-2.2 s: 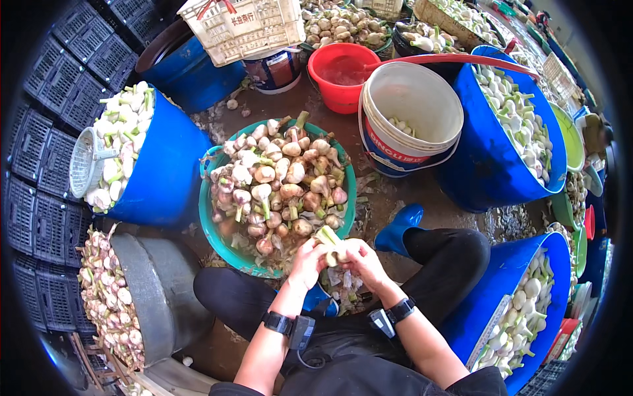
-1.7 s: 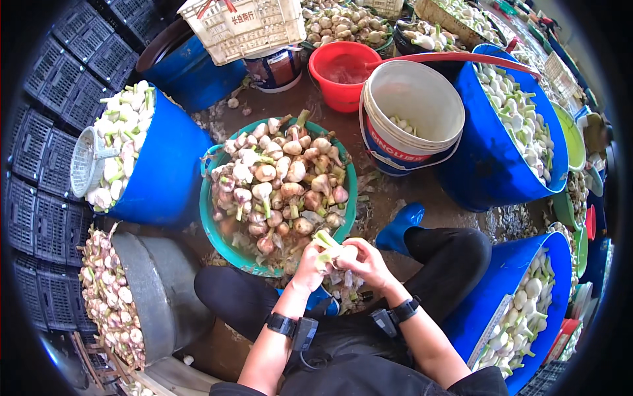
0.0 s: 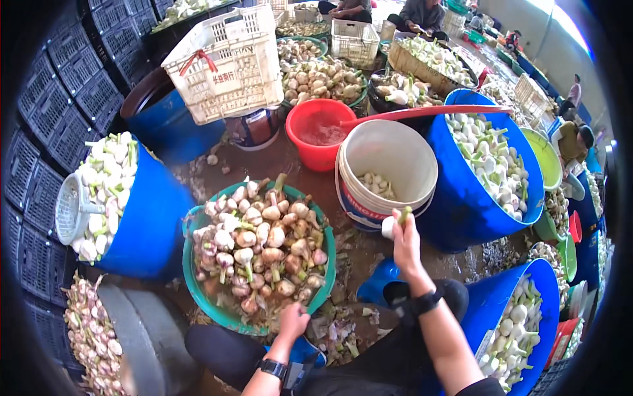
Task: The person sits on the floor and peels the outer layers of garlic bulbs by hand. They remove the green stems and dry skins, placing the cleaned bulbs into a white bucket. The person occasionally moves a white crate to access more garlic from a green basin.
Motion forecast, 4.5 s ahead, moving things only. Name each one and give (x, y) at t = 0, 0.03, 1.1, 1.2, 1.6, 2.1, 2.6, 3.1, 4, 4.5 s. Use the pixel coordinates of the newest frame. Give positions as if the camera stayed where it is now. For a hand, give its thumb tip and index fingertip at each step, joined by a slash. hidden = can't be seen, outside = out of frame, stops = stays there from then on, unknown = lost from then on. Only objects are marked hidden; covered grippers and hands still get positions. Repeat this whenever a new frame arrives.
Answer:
red water hose: (427, 111) (427, 111) (426, 119) (420, 137) (455, 188) (463, 172) (398, 152) (392, 155) stops
left hand: (311, 315)/(307, 312) (303, 316)/(296, 311) (293, 319)/(278, 313) (293, 321)/(277, 313) (378, 260)/(365, 229) (396, 215)/(392, 203) (341, 203)/(335, 192) (336, 207)/(332, 197) (279, 276)/(264, 264) (300, 297)/(298, 292)
right hand: (396, 222)/(396, 214) (398, 214)/(400, 206) (483, 117)/(486, 110) (484, 126)/(487, 119) (484, 171)/(488, 166) (506, 147)/(492, 144) (444, 108)/(441, 111) (430, 119)/(428, 127) (349, 240)/(349, 223) (307, 316)/(309, 287)

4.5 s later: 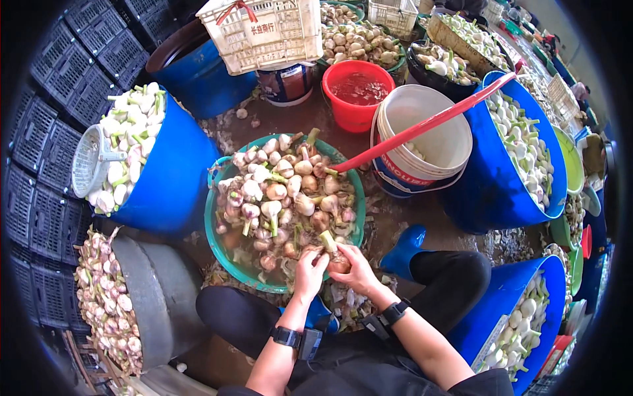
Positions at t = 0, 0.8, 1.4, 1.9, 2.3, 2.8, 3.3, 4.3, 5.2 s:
garlic bulb with stem: (336, 259) (348, 267) (358, 278) (353, 272) (348, 277) (348, 283) (372, 269) (367, 273) (537, 320)
left hand: (326, 254)/(325, 249) (350, 259)/(349, 254) (325, 267)/(332, 270) (344, 269)/(339, 265) (338, 267)/(341, 263) (324, 260)/(328, 256) (341, 286)/(342, 279) (353, 271)/(353, 267) (328, 270)/(320, 259)
right hand: (331, 275)/(336, 244) (342, 279)/(355, 253) (362, 290)/(355, 261) (346, 291)/(356, 259) (360, 273)/(354, 265) (354, 293)/(351, 266) (379, 258)/(366, 254) (363, 270)/(368, 262) (551, 301)/(556, 303)

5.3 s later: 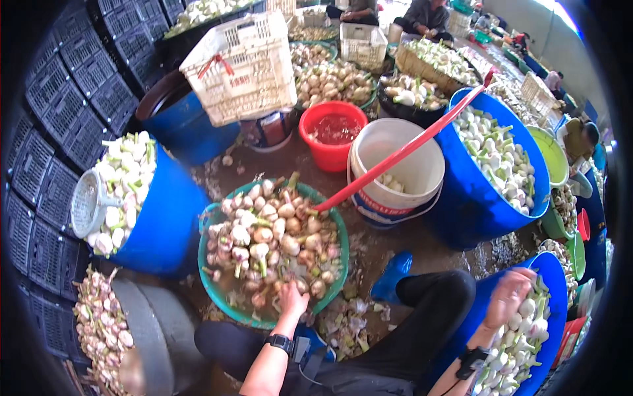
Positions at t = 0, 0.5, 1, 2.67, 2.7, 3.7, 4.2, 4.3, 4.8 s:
red water hose: (417, 143) (408, 150) (418, 146) (360, 80) (359, 81) (354, 83) stops
white plastic crate: (240, 71) (240, 71) (242, 69) (246, 142) (247, 141) (249, 155) (151, 126) (76, 152) (65, 318)
left hand: (308, 295)/(296, 284) (284, 281)/(278, 280) (225, 97)/(213, 65) (241, 238)/(219, 230) (245, 239)/(226, 231) (199, 221)/(185, 222) (121, 330)/(119, 317) (89, 376)/(91, 362) unknown
right hand: (532, 282)/(535, 275) (392, 170)/(389, 162) (419, 159)/(418, 147) (335, 91)/(337, 85) (336, 92)/(338, 86) (323, 158)/(313, 157) (248, 53)/(255, 77) (136, 15)/(160, 74) (256, 221)/(256, 215)

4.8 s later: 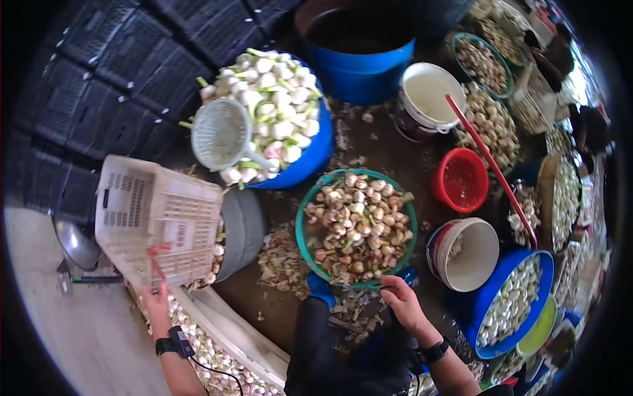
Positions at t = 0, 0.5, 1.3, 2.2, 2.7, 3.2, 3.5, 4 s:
white plastic crate: (158, 223) (179, 221) stops
garlic bulb with stem: hidden hidden (353, 281) (362, 294) (359, 296) (362, 303) (359, 301) (358, 306)
left hand: (142, 283)/(148, 279) (320, 257)/(319, 249) (347, 277)/(353, 274) (356, 284)/(360, 284) (357, 290)/(360, 290) (363, 299)/(362, 299) (357, 300)/(360, 299) (354, 295)/(355, 295)
right hand: (383, 294)/(383, 281) (364, 286)/(367, 279) (346, 291)/(357, 282) (364, 303)/(365, 292) (360, 301)/(366, 293) (375, 305)/(360, 301) (357, 306)/(362, 297) (361, 309)/(363, 301)

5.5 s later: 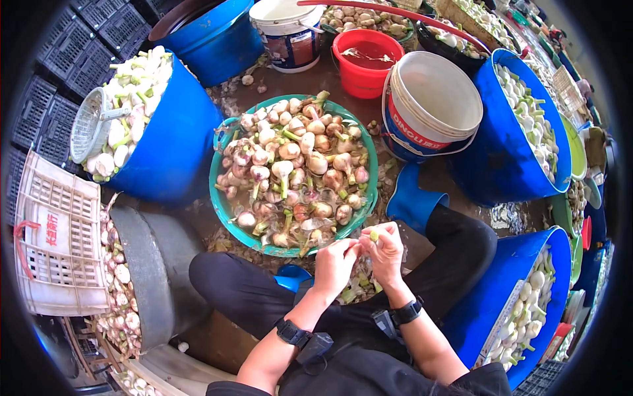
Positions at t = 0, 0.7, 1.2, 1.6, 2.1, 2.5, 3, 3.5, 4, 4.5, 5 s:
garlic bulb with stem: hidden hidden (340, 241) (343, 245) (346, 245) (345, 248) (340, 251) (356, 249) (361, 251) (365, 246) (366, 239)
left hand: (357, 245)/(358, 246) (294, 224)/(289, 223) (332, 237)/(337, 231) (328, 236)/(334, 237) (334, 240)/(340, 237) (332, 242)/(337, 242) (339, 242)/(340, 243) (337, 243)/(332, 241) (347, 256)/(347, 256) (347, 242)/(348, 243) (352, 251)/(353, 249)
right hand: (362, 239)/(364, 234) (441, 231)/(425, 217) (334, 257)/(341, 228) (346, 249)/(344, 232) (338, 259)/(345, 238) (340, 256)/(346, 237) (352, 244)/(341, 245) (352, 258)/(353, 237) (356, 248)/(362, 230) (377, 229)/(366, 234) (384, 238)/(383, 234)

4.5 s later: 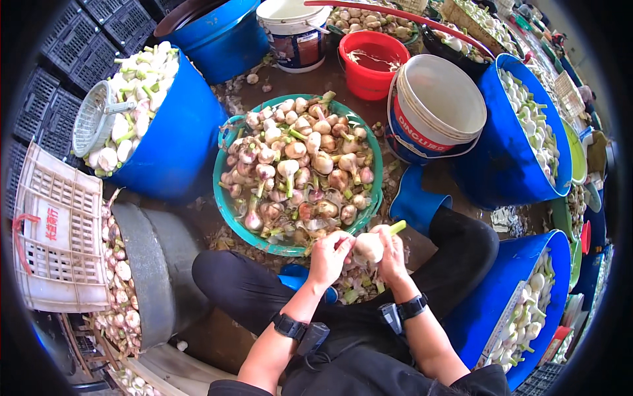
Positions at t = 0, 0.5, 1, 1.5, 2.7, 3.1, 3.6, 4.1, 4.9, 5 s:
garlic bulb with stem: hidden hidden hidden hidden (288, 219) (331, 238) (345, 238) (348, 250) stops
left hand: (353, 242)/(353, 243) (358, 250)/(359, 248) (351, 253)/(353, 256) (357, 256)/(359, 255) (286, 217)/(286, 205) (319, 230)/(322, 223) (328, 233)/(329, 233) (332, 237)/(337, 234) (338, 242)/(339, 240) (334, 238)/(337, 241)
right hand: (383, 229)/(371, 234) (389, 237)/(389, 234) (386, 249)/(386, 249) (393, 243)/(389, 245) (375, 232)/(376, 211) (325, 256)/(334, 229) (359, 229)/(334, 234) (357, 246)/(348, 233) (338, 266)/(352, 231) (342, 262)/(352, 232)

